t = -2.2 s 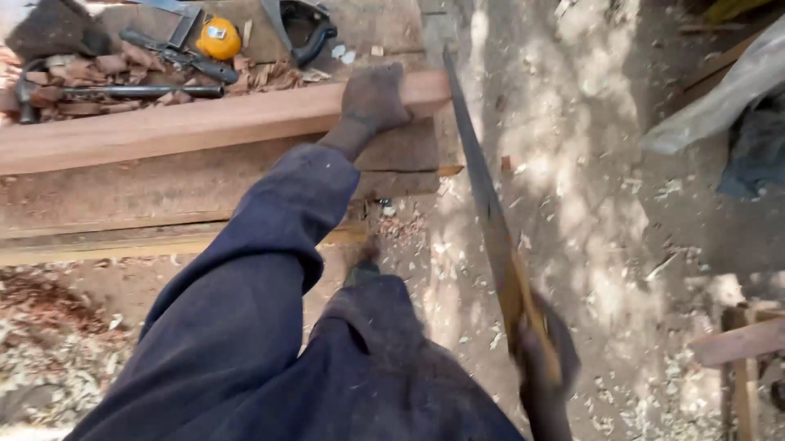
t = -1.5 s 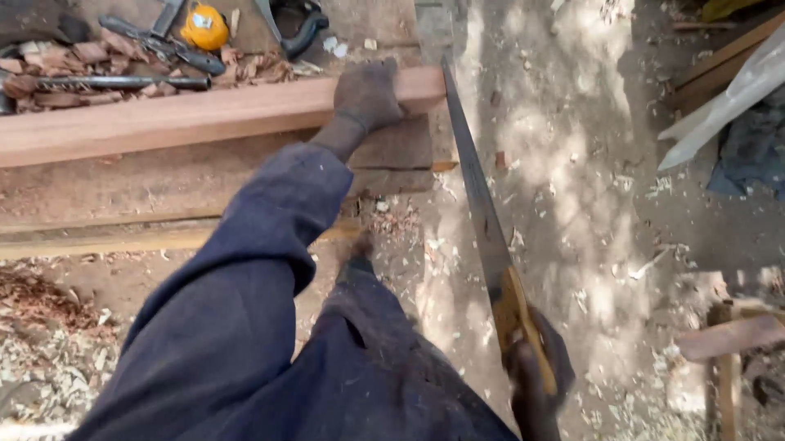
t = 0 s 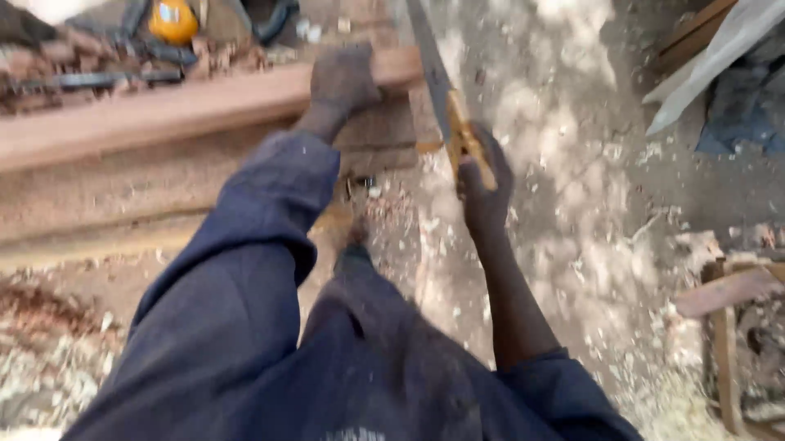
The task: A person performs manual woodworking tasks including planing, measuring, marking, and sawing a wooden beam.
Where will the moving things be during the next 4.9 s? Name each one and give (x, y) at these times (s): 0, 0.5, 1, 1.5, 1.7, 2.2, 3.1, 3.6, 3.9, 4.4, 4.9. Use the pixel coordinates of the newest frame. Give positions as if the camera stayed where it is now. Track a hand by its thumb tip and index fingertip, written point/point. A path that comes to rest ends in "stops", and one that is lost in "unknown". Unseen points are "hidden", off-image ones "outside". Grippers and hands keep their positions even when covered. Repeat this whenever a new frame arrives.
hand saw with wooden handle: (442, 92) (437, 86) (434, 97) (469, 212) (424, 72) (430, 112) (442, 141) (428, 81) (422, 63) (416, 69) (416, 75)
long curved reddish wooden beam: (202, 105) (202, 133) (193, 130) (202, 140) (201, 150) (188, 147) (188, 132) (189, 150) (157, 136) (124, 149) (140, 145)
left hand: (380, 100)/(368, 73) (386, 99)/(368, 71) (386, 108)/(371, 84) (377, 107)/(365, 83) (390, 131)/(372, 109) (377, 115)/(364, 90) (379, 104)/(362, 79) (388, 85)/(384, 80) (378, 107)/(377, 61) (396, 109)/(390, 57) (397, 106)/(392, 66)
right hand: (469, 180)/(472, 153) (460, 135)/(459, 106) (473, 155)/(479, 128) (503, 269)/(516, 240) (447, 87)/(443, 65) (469, 182)/(477, 161) (474, 210)/(478, 180) (447, 127)/(460, 105) (441, 134)/(451, 109) (438, 145)/(447, 113) (427, 156)/(442, 117)

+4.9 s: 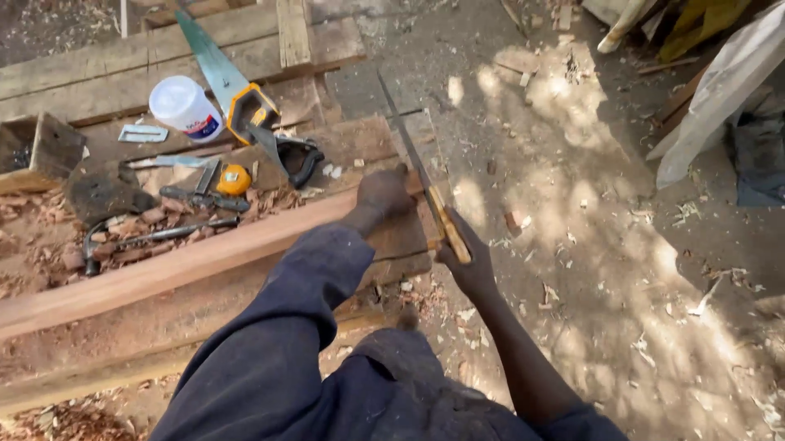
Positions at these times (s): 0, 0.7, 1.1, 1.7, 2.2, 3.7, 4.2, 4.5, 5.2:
hand saw with wooden handle: (423, 178) (423, 174) (439, 202) (421, 161) (424, 172) (432, 186) (416, 167) (474, 289) (479, 294)
long curved reddish wooden beam: (208, 257) (206, 258) (222, 253) (207, 252) (208, 249) (217, 243) (219, 256) (229, 247) (236, 246)
left hand: (412, 201)/(405, 168) (412, 201)/(405, 173) (414, 198)/(408, 175) (416, 196)/(408, 172) (419, 194)/(412, 171) (416, 193)/(409, 173) (414, 199)/(406, 176) (419, 194)/(406, 174) (419, 190)/(411, 190)
right hand: (441, 242)/(450, 208) (443, 235)/(451, 210) (456, 270)/(465, 241) (443, 223)/(448, 199) (450, 241)/(456, 218) (454, 254)/(465, 229) (437, 213)/(440, 188) (508, 379)/(514, 339) (511, 376)/(520, 341)

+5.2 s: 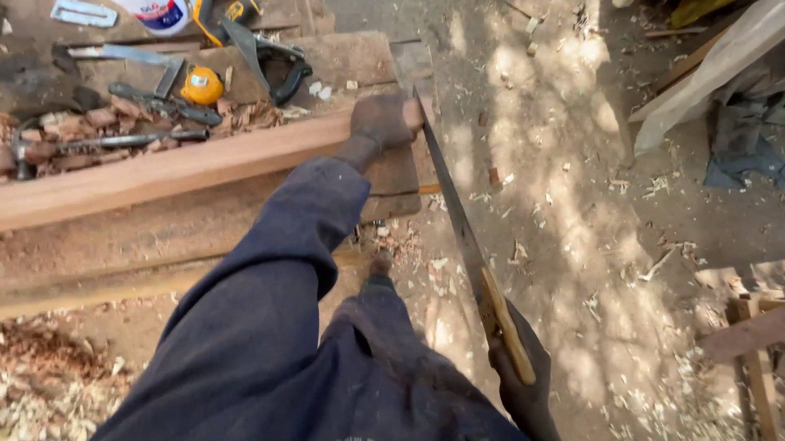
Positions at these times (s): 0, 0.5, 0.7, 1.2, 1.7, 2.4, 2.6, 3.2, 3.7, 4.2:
hand saw with wooden handle: (467, 243) (457, 219) (453, 206) (461, 228) (436, 148) (452, 210) (458, 232) (464, 250) (448, 217) (438, 143)
long curved reddish wooden beam: (202, 165) (205, 165) (196, 176) (201, 154) (206, 155) (190, 176) (181, 171) (202, 163) (210, 162) (234, 148)
left hand: (415, 127)/(406, 127) (414, 133)/(405, 108) (412, 134)/(403, 109) (418, 131)/(403, 106) (410, 128)/(399, 110) (413, 131)/(398, 120) (414, 126)/(402, 115) (414, 129)/(402, 112) (409, 127)/(400, 117) (410, 126)/(392, 112)
right hand: (490, 324)/(502, 292) (476, 305)/(491, 273) (473, 286)/(487, 255) (486, 319)/(500, 287) (454, 232)/(464, 200) (468, 285)/(482, 254) (480, 308)/(493, 278) (485, 332)/(499, 302) (469, 310)/(486, 280) (449, 228)/(461, 199)

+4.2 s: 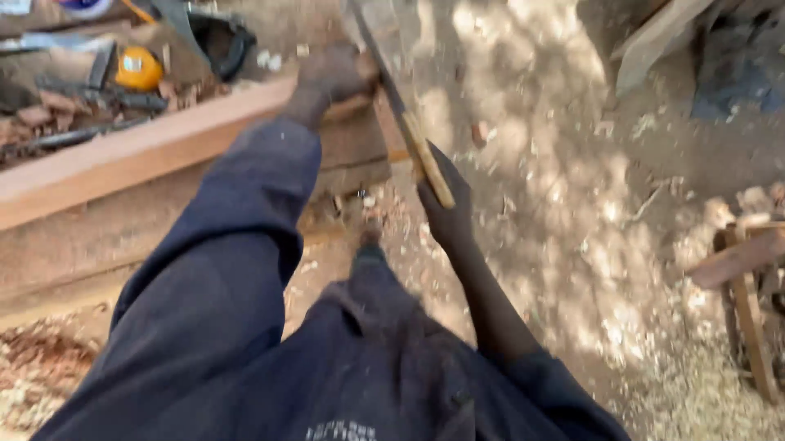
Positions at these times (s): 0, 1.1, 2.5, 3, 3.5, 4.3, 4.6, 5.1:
hand saw with wooden handle: (397, 108) (392, 98) (383, 80) (369, 69) (414, 156) (368, 76) (436, 222) (399, 141)
long curved reddish wooden beam: (184, 138) (145, 166) (134, 153) (120, 174) (132, 176) (132, 183) (139, 161) (136, 162)
left hand: (370, 95)/(350, 82) (371, 102)/(358, 81) (376, 93)/(363, 94) (369, 111)/(357, 84) (372, 97)/(359, 93) (371, 108)/(350, 89) (369, 100)/(355, 81) (367, 97)/(356, 90)
right hand: (420, 197)/(430, 165) (410, 175)/(417, 143) (401, 172)/(413, 140) (401, 157)/(411, 126) (437, 237)/(451, 204) (389, 121)/(395, 91) (458, 309)/(473, 269) (428, 220)/(438, 185)

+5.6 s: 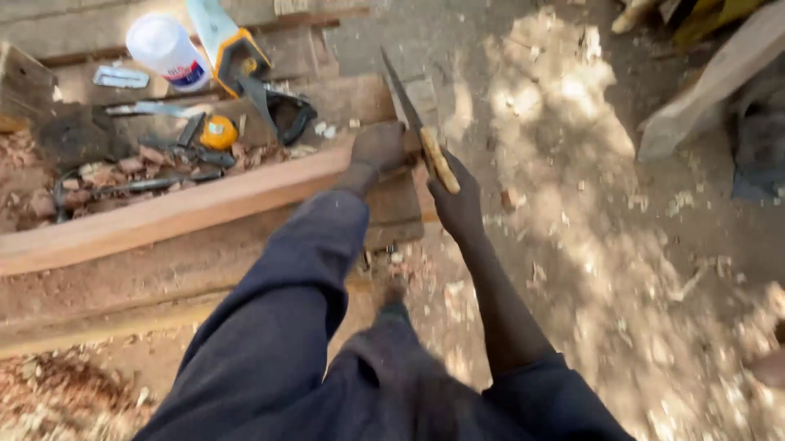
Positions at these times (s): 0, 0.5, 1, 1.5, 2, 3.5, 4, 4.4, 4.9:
hand saw with wooden handle: (417, 125) (420, 126) (458, 229) (469, 259) (440, 200) (460, 235) (469, 272) (420, 140) (423, 142)
long curved reddish wooden beam: (202, 205) (192, 197) (202, 208) (206, 198) (200, 212) (213, 213) (219, 198) (213, 200) (224, 201)
right hand: (435, 188)/(446, 158) (441, 202)/(453, 173) (479, 305)/(491, 272) (489, 355)/(502, 313) (459, 265)/(474, 230) (483, 319)/(495, 284) (491, 356)/(505, 319) (437, 205)/(446, 177) (435, 204)/(447, 175)

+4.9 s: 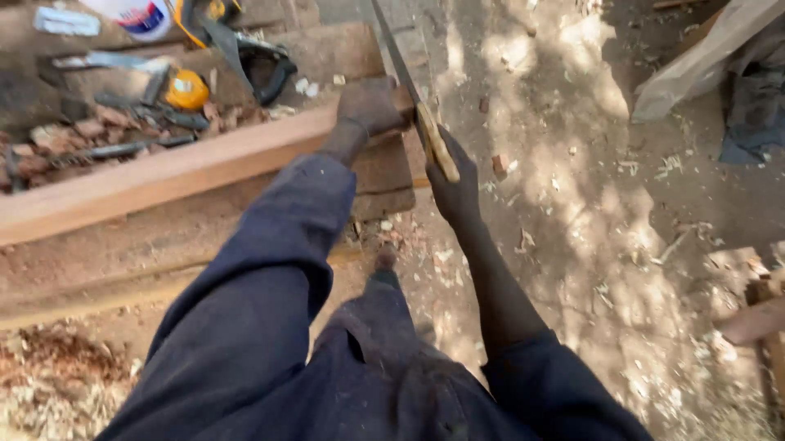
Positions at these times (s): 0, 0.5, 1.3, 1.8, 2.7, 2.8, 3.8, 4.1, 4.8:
hand saw with wooden handle: (415, 100) (438, 175) (411, 98) (428, 146) (422, 117) (423, 124) (421, 119) (418, 123) (430, 157)
long curved reddish wooden beam: (199, 168) (197, 165) (193, 172) (189, 171) (174, 147) (169, 165) (168, 170) (173, 174) (176, 204)
left hand: (407, 120)/(390, 97) (411, 117)/(390, 94) (417, 113)/(389, 96) (408, 122)/(390, 95) (407, 111)/(393, 88) (408, 114)/(393, 90) (380, 173)/(371, 110) (377, 170)/(369, 114) (383, 182)/(375, 139)
right hand: (428, 168)/(440, 137) (457, 251)/(474, 219) (433, 168)/(440, 132) (455, 231)/(467, 199) (440, 200)/(452, 164) (443, 202)/(452, 167) (437, 184)/(448, 152) (438, 189)/(451, 159) (450, 202)/(464, 172)

